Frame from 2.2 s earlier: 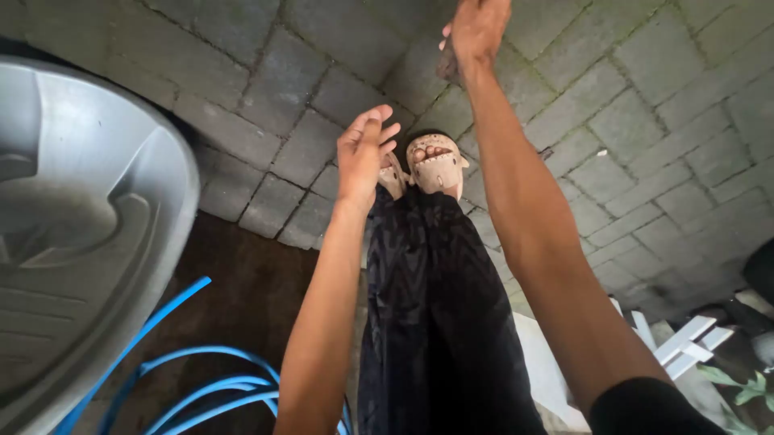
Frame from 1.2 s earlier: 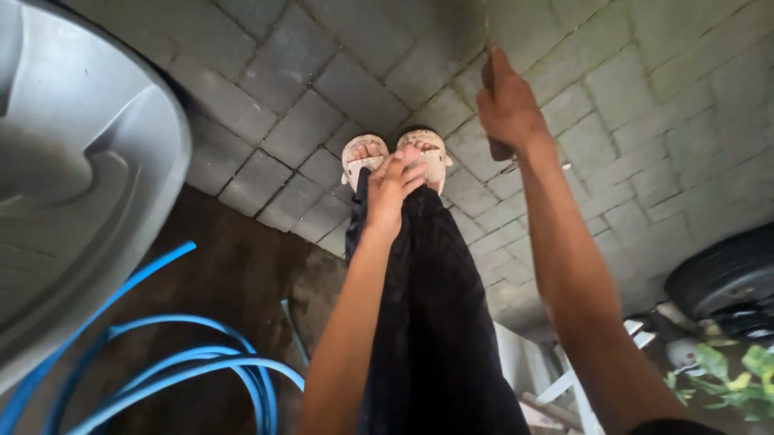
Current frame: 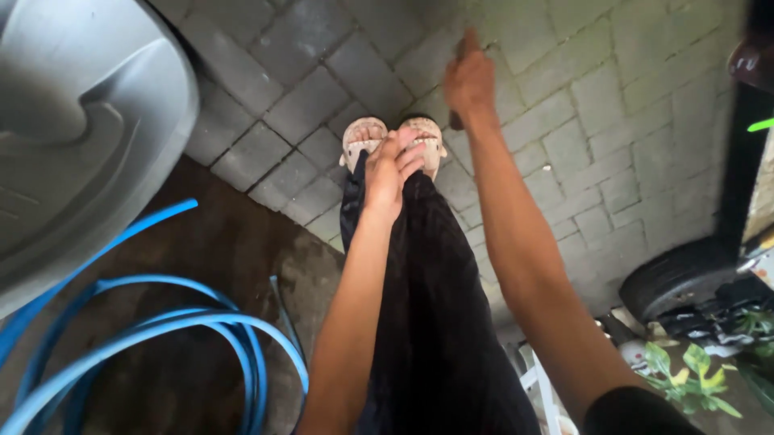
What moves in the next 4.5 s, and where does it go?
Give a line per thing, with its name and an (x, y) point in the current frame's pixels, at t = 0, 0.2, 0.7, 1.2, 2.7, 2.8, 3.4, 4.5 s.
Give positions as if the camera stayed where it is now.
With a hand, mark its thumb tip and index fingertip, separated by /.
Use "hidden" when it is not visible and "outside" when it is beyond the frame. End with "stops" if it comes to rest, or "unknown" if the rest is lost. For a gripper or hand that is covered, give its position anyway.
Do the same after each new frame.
rusty pronged weeding tool with wooden handle: (467, 34) (487, 24) (495, 23) (496, 33) (471, 58) (478, 36) (474, 32) (442, 66)
left hand: (390, 135)/(410, 131) (387, 133)/(407, 130) (390, 128)/(410, 125) (387, 121)/(406, 116) (375, 102)/(395, 97) (373, 103)/(394, 97) (368, 103)/(389, 97) (364, 105)/(386, 98)
right hand: (457, 66)/(471, 33) (474, 46)/(487, 10) (486, 36)/(496, 8) (482, 68)/(494, 30) (459, 84)/(470, 50) (461, 77)/(474, 42) (458, 69)/(472, 35) (437, 99)/(445, 69)

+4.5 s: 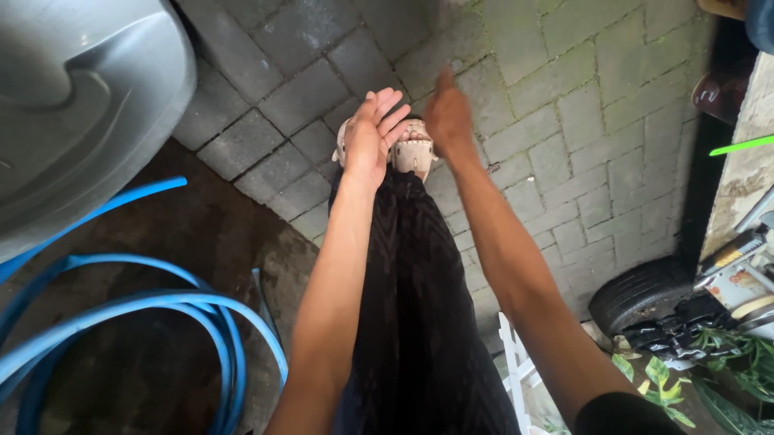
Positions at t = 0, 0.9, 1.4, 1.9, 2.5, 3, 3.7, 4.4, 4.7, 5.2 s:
rusty pronged weeding tool with wooden handle: (444, 65) (451, 59) (452, 60) (436, 71) (424, 71) (428, 73) (517, 187) (501, 268) (462, 229) (444, 116)
left hand: (369, 95)/(389, 91) (371, 95)/(392, 92) (368, 93)/(389, 89) (360, 94)/(382, 87) (363, 100)/(385, 96) (366, 104)/(387, 99) (315, 135)/(342, 129) outside outside/(276, 14) (377, 70)/(385, 75)
right hand: (437, 97)/(446, 68) (439, 83)/(453, 53) (438, 94)/(452, 64) (428, 95)/(439, 66) (417, 114)/(425, 80) (420, 113)/(429, 81) (512, 191)/(501, 204) (488, 271)/(480, 273) (443, 243)/(434, 249) (428, 139)/(428, 143)

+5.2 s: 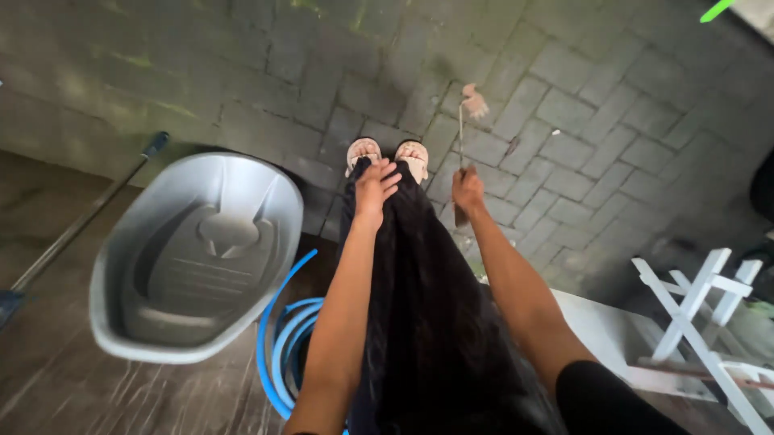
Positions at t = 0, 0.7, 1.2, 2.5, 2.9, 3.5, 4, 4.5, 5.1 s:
rusty pronged weeding tool with wooden handle: (461, 147) (435, 76) (440, 73) (423, 83) (433, 60) (414, 90) (423, 70) (424, 76) (423, 80)
left hand: (376, 165)/(388, 161) (370, 107)/(381, 109) (379, 96)/(391, 100) (375, 94)/(388, 98) (374, 94)/(387, 98) (374, 93)/(389, 97) (372, 99)/(386, 100) stops
right hand: (457, 171)/(462, 172) (432, 102)/(438, 80) (436, 99)/(442, 80) (417, 114)/(426, 92) (429, 81)/(436, 60) (407, 118)/(418, 97) (412, 97)/(424, 76) (414, 103)/(426, 82) (416, 104)/(426, 85)

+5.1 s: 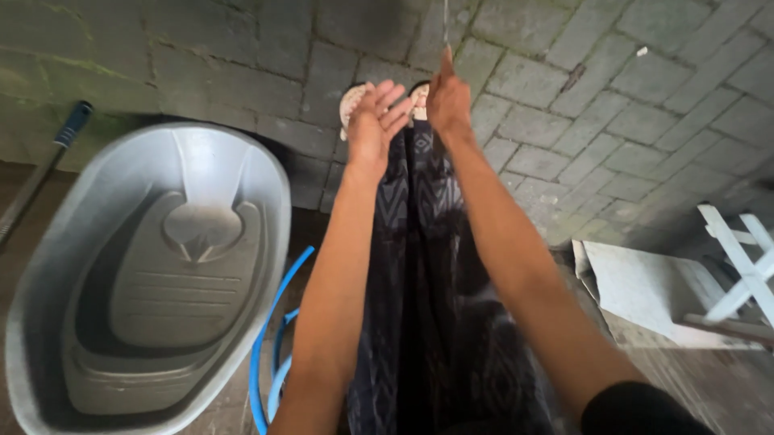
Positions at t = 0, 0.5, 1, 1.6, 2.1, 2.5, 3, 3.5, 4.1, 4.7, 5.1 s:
rusty pronged weeding tool with wooden handle: (446, 39) (477, 98) (535, 137) (530, 143) (566, 178) (557, 189) (560, 192) (525, 131) (536, 175) (535, 185) (534, 187)
left hand: (367, 87)/(391, 83) (380, 66)/(376, 43) (698, 54)/(706, 9) (695, 52)/(695, 36) (638, 133)/(569, 176) (596, 198)/(548, 222) (599, 241)/(561, 252) (519, 79)/(499, 88) (580, 15)/(571, 12) outside (524, 9)/(519, 13)
right hand: (436, 76)/(450, 45) (463, 171)/(460, 172) (496, 232)/(495, 227) (522, 216)/(538, 209) (582, 211)/(603, 210) (602, 206)/(623, 207) (608, 201)/(630, 205) (521, 246)/(519, 230) (550, 305)/(516, 297) (553, 312)/(519, 312) (556, 313)/(522, 315)

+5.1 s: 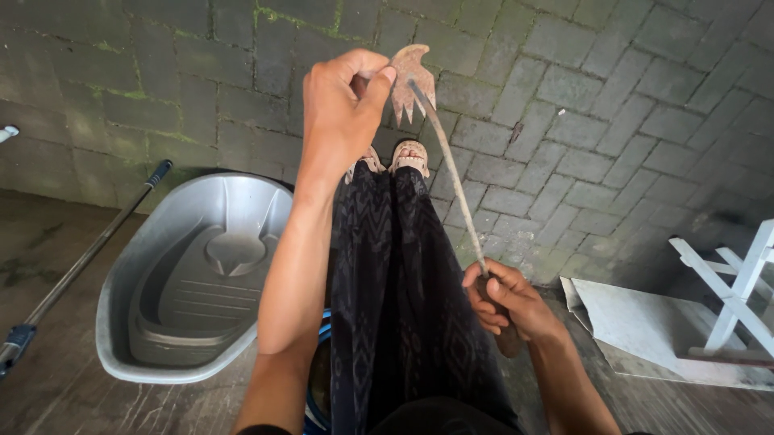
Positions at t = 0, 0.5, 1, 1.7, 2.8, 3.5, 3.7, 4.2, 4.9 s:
rusty pronged weeding tool with wooden handle: (457, 184) (441, 184) (469, 179) (504, 113) (426, 99) (423, 91) (430, 99) (401, 106) (407, 101)
left hand: (388, 70)/(390, 73) (381, 74)/(381, 79) (365, 57)/(382, 64) (343, 105)/(372, 95) (344, 130)/(349, 116) (341, 129)/(347, 115) stops
right hand: (492, 279)/(469, 286) (476, 282)/(465, 279) (487, 275)/(475, 273) (497, 150)/(494, 159) (418, 82)/(425, 77) (414, 85)/(418, 72) (419, 91)/(425, 85) (398, 122)/(406, 121) (406, 129)/(415, 125)

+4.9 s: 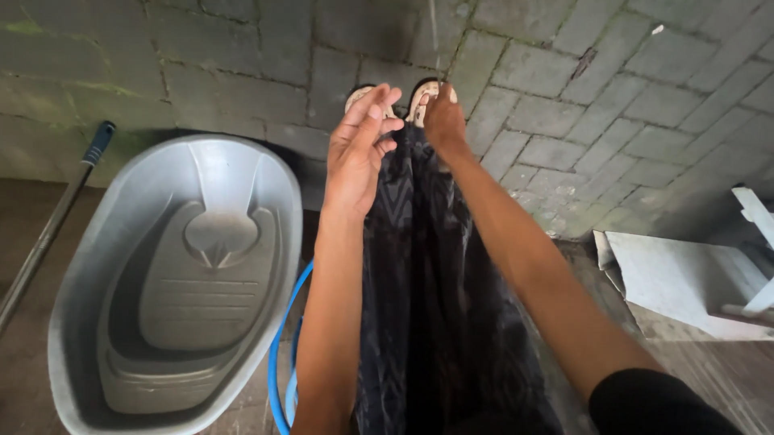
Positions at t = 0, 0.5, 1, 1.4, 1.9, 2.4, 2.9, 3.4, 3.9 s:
rusty pronged weeding tool with wooden handle: (437, 60) (435, 54) (435, 71) (420, 89) (445, 43) (443, 74) (425, 39) (437, 33) hidden
right hand: (432, 97)/(442, 92) (427, 89)/(434, 85) (425, 105)/(435, 101) (415, 129)/(426, 126) (434, 74)/(440, 69) (435, 97)/(445, 92) (421, 61)/(432, 52) (427, 53)/(438, 47) (440, 19)/(457, 6)

